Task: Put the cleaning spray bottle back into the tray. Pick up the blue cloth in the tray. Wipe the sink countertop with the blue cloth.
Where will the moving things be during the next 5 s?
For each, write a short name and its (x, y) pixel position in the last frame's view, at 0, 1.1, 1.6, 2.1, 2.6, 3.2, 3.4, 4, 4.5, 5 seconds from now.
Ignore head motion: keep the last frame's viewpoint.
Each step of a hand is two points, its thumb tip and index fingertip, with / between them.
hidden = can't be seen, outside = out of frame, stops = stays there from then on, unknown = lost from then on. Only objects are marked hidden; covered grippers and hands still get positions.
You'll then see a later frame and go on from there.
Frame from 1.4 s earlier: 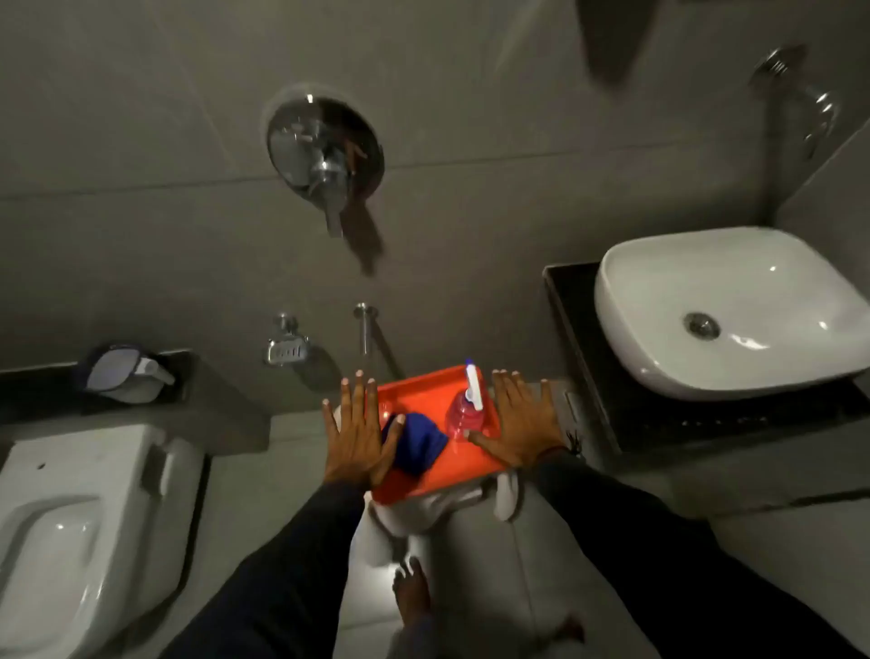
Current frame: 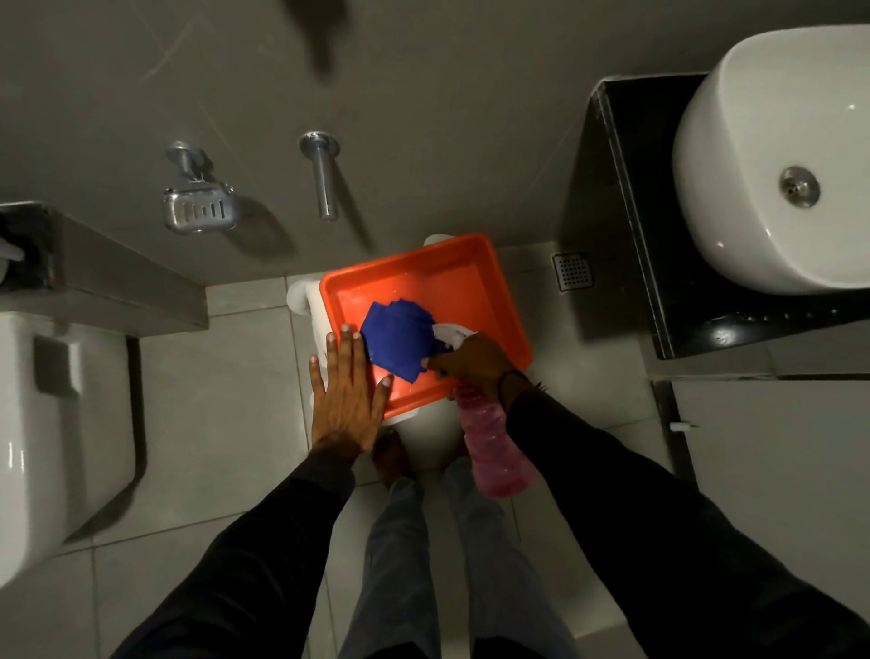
pink spray bottle with white trigger: (487, 428) (491, 299) (498, 310) stops
folded blue cloth: (401, 338) (401, 338) (401, 338) (410, 337) (445, 378) (733, 406) (734, 372) (718, 322) (734, 322) outside
left hand: (385, 378)/(354, 335) (388, 378)/(355, 336) (389, 362)/(357, 319) (391, 339)/(377, 308) (433, 382)/(434, 363) (743, 413)/(708, 391) (753, 374)/(717, 355) (692, 286)/(667, 272) (803, 209)/(797, 146) (773, 219)/(751, 165)
right hand: (427, 364)/(432, 337) (478, 252)/(480, 253) (472, 332)/(507, 318) (413, 346)/(419, 346) (468, 386)/(472, 379) (774, 418)/(776, 420) (767, 380)/(762, 387) (702, 368)/(715, 315) (757, 372)/(738, 322) outside

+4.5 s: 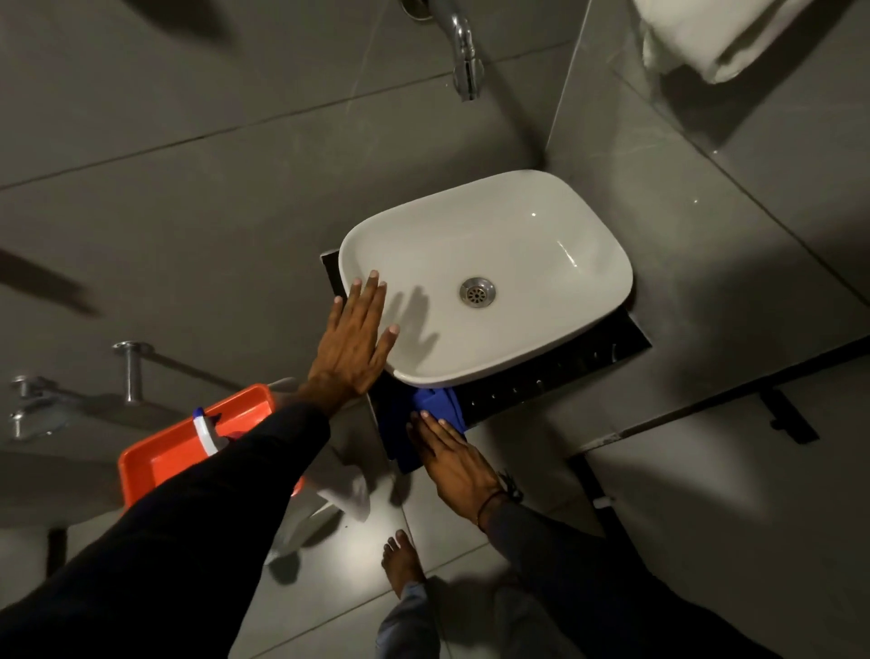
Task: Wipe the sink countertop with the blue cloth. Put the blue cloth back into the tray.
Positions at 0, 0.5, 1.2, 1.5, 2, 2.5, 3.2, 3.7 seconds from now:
folded blue cloth: (427, 416) (598, 359) (536, 392) (430, 421) (407, 430) (362, 474) (189, 513) (185, 492)
left hand: (389, 331)/(375, 289) (382, 340)/(365, 304) (384, 339)/(365, 304) (380, 350)/(359, 311) (390, 440)/(384, 442) (350, 486)/(350, 482) (159, 513)/(167, 509) (162, 477)/(172, 456)
right hand: (451, 456)/(419, 417) (613, 386)/(589, 344) (531, 430)/(513, 384) (426, 472)/(403, 425) (425, 425)/(431, 405) (378, 463)/(392, 439) (184, 523)/(208, 515) (219, 506)/(224, 502)

